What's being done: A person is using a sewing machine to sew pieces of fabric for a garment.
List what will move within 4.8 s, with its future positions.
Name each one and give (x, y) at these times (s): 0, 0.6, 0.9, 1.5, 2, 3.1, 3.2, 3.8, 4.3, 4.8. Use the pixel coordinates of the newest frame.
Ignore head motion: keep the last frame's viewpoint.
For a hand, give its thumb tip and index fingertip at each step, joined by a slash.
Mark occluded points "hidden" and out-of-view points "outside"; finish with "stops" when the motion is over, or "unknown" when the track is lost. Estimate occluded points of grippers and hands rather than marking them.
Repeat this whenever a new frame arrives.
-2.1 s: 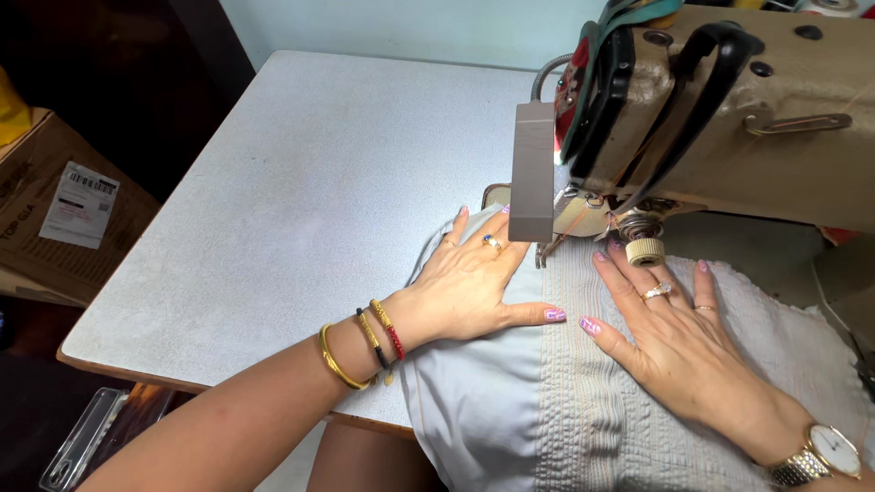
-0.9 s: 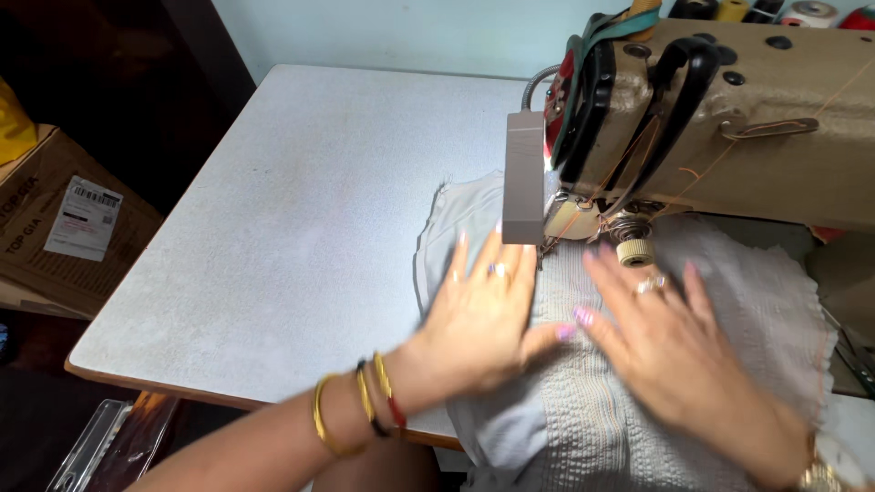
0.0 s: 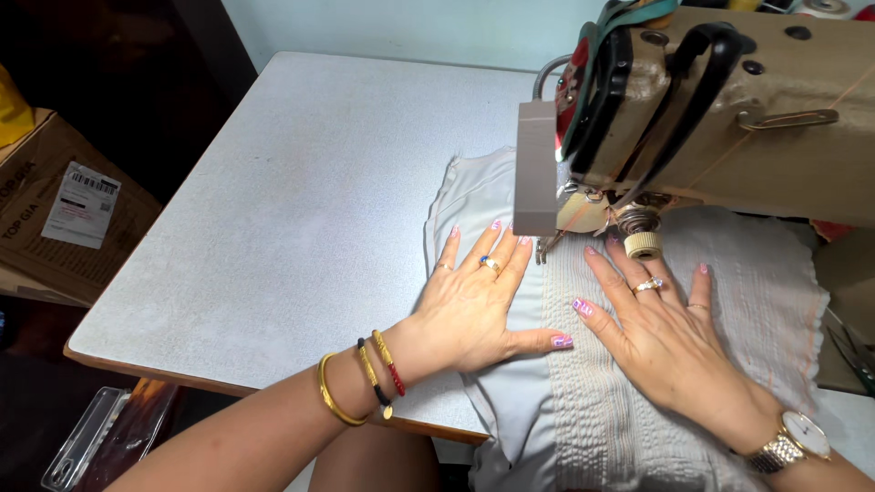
light gray shirred fabric garment: (595, 355) (598, 339) (597, 329) (612, 319) (598, 318) (590, 320) (590, 317) (586, 298) (589, 286) (577, 293)
left hand: (565, 344)/(526, 240) (563, 311)/(544, 213) (562, 295)/(561, 205) (563, 276)/(547, 177) (547, 349)/(531, 282) (543, 306)/(529, 236) (545, 321)/(535, 229) (553, 289)/(539, 195) (546, 265)/(546, 178) (541, 355)/(522, 276)
right hand: (586, 313)/(590, 254) (582, 282)/(590, 238) (585, 270)/(593, 239) (572, 223)/(593, 214) (579, 337)/(581, 274) (573, 280)/(579, 235) (573, 274)/(578, 233) (581, 258)/(580, 230) (570, 212)/(585, 209) (573, 328)/(581, 270)

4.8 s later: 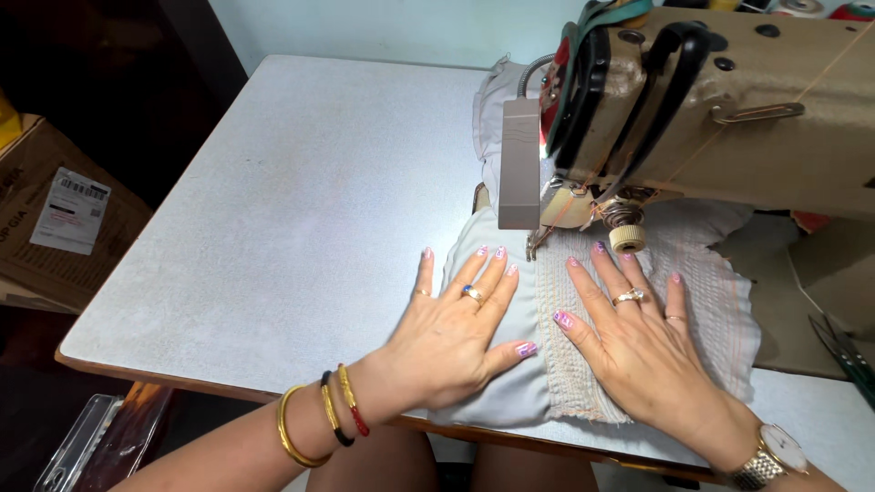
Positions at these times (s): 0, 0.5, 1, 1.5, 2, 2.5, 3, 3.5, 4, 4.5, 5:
light gray shirred fabric garment: (567, 287) (560, 268) (560, 255) (561, 252) (556, 242) (553, 225) (560, 207) (410, 148) (421, 326) (480, 368) (483, 373)
left hand: (532, 348)/(513, 272) (523, 319)/(513, 248) (518, 284)/(520, 225) (520, 249)/(523, 198) (520, 222)/(524, 180) (519, 201)/(507, 175) (537, 172)/(522, 164) (472, 209)/(442, 185) (483, 361)/(430, 373) (553, 348)/(520, 263) (545, 355)/(514, 255)
right hand: (564, 322)/(571, 265) (562, 294)/(569, 241) (563, 265)/(567, 228) (550, 225)/(573, 213) (545, 207)/(569, 179) (564, 193)/(565, 158) (599, 203)/(593, 182) (616, 219)/(637, 207) (563, 336)/(586, 290) (552, 342)/(570, 277) (559, 333)/(565, 271)

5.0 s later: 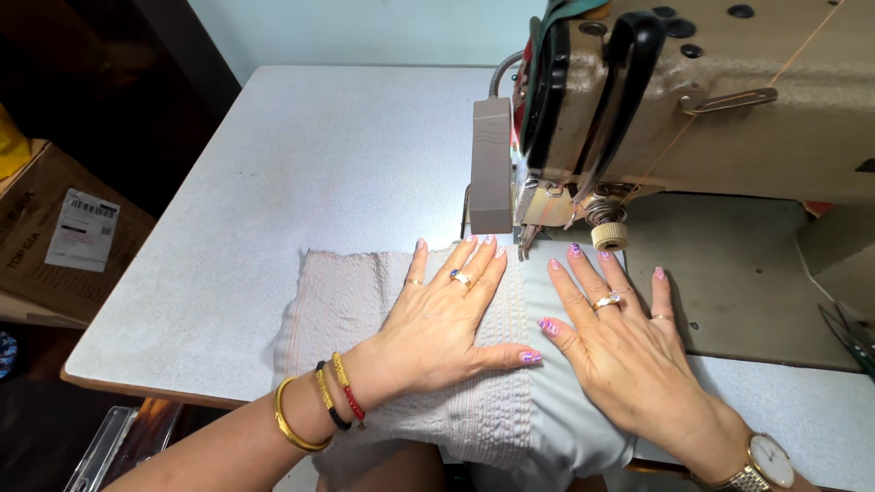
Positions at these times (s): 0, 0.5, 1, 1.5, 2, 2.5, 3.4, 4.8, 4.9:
light gray shirred fabric garment: (472, 376) (468, 359) (459, 342) (450, 321) (453, 326) (450, 325) (450, 311) (453, 305) (453, 300)
left hand: (532, 356)/(500, 254) (525, 329)/(504, 224) (514, 298)/(514, 202) (520, 267)/(512, 188) (532, 361)/(506, 275) (520, 357)/(502, 265) (517, 302)/(508, 225) (534, 356)/(508, 261) (532, 348)/(506, 253)
right hand: (549, 332)/(553, 268) (552, 306)/(553, 247) (545, 277)/(551, 230) (535, 225)/(550, 209) (539, 339)/(548, 272) (545, 327)/(549, 262) (555, 275)/(547, 220) (563, 297)/(552, 246) (563, 292)/(551, 242)

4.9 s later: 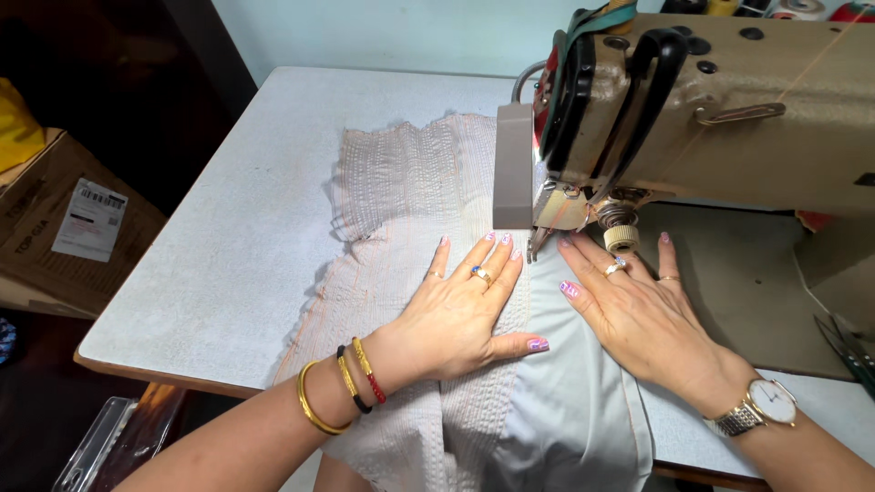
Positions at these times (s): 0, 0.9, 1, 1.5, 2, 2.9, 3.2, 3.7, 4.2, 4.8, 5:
light gray shirred fabric garment: (465, 298) (469, 283) (468, 279) (473, 268) (466, 266) (471, 237) (472, 223) (473, 206) (471, 205) (468, 193) (470, 185)
left hand: (542, 345)/(518, 254) (542, 291)/(522, 211) (548, 284)/(526, 206) (536, 293)/(517, 224) (538, 361)/(513, 276) (547, 322)/(518, 237) (546, 302)/(509, 255) (560, 262)/(538, 199) (510, 295)/(517, 249) (511, 267)/(518, 236) (509, 259)/(521, 229)
right hand: (571, 293)/(561, 246) (560, 241)/(564, 232) (553, 223)/(568, 228) (579, 266)/(573, 238) (563, 321)/(564, 262) (572, 266)/(567, 225) (572, 253)/(562, 219) (568, 227)/(569, 216) (560, 304)/(559, 249) (562, 280)/(563, 231) (564, 270)/(563, 235)

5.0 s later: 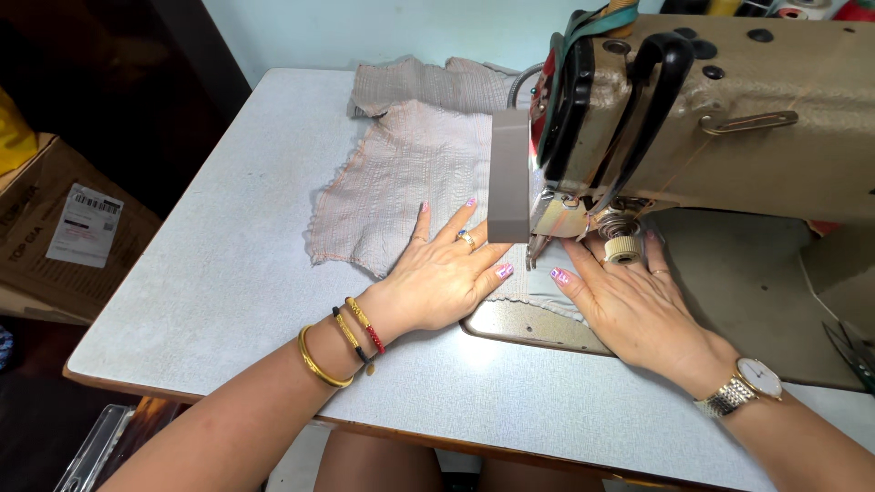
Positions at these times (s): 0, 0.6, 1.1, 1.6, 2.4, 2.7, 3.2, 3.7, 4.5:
light gray shirred fabric garment: (465, 191) (470, 176) (459, 163) (341, 273) (507, 366) (528, 398) (573, 404) (587, 398) (587, 372)
left hand: (505, 269)/(518, 237) (513, 237)/(518, 205) (460, 200)/(447, 165) (449, 334)/(363, 304) (492, 349)/(508, 285) (512, 373)/(519, 274) (557, 386)/(516, 267) (570, 373)/(515, 262) (554, 328)/(520, 222)
right hand: (563, 279)/(561, 242) (548, 231)/(556, 220) (579, 236)/(589, 249) (500, 326)/(566, 307) (501, 396)/(546, 317) (554, 379)/(556, 306) (603, 356)/(562, 294) (618, 331)/(569, 283) (613, 287)/(569, 244)

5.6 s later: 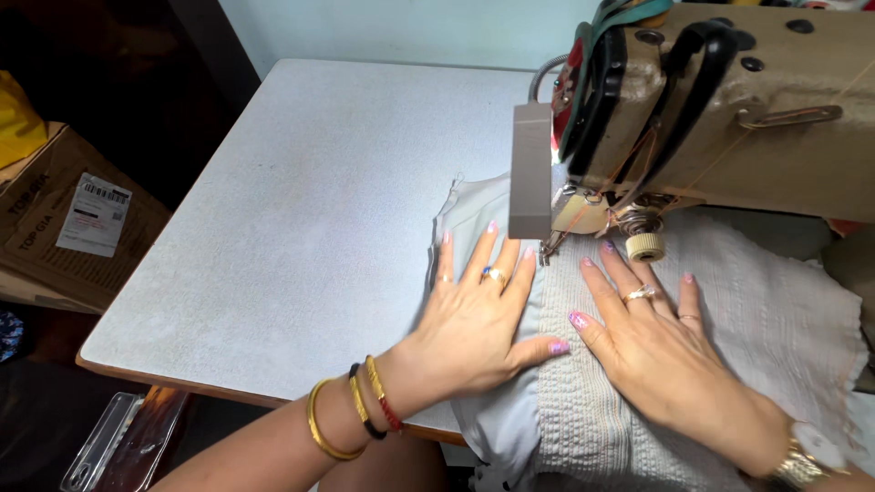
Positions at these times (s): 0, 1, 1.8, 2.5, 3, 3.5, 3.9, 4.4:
light gray shirred fabric garment: (602, 355) (607, 343) (606, 321) (600, 319) (609, 320) (597, 315) (595, 309) (593, 298)
left hand: (564, 348)/(530, 254) (570, 339)/(533, 233) (563, 292)/(556, 176) (546, 290)/(524, 247) (538, 334)/(526, 272) (532, 298)/(528, 244) (528, 277)/(533, 230) (532, 249)/(532, 210)
right hand: (579, 326)/(587, 266) (590, 283)/(591, 237) (594, 238)/(587, 201) (592, 268)/(591, 249) (582, 322)/(580, 268) (579, 297)/(581, 245) (579, 275)/(579, 237) (568, 240)/(581, 226)

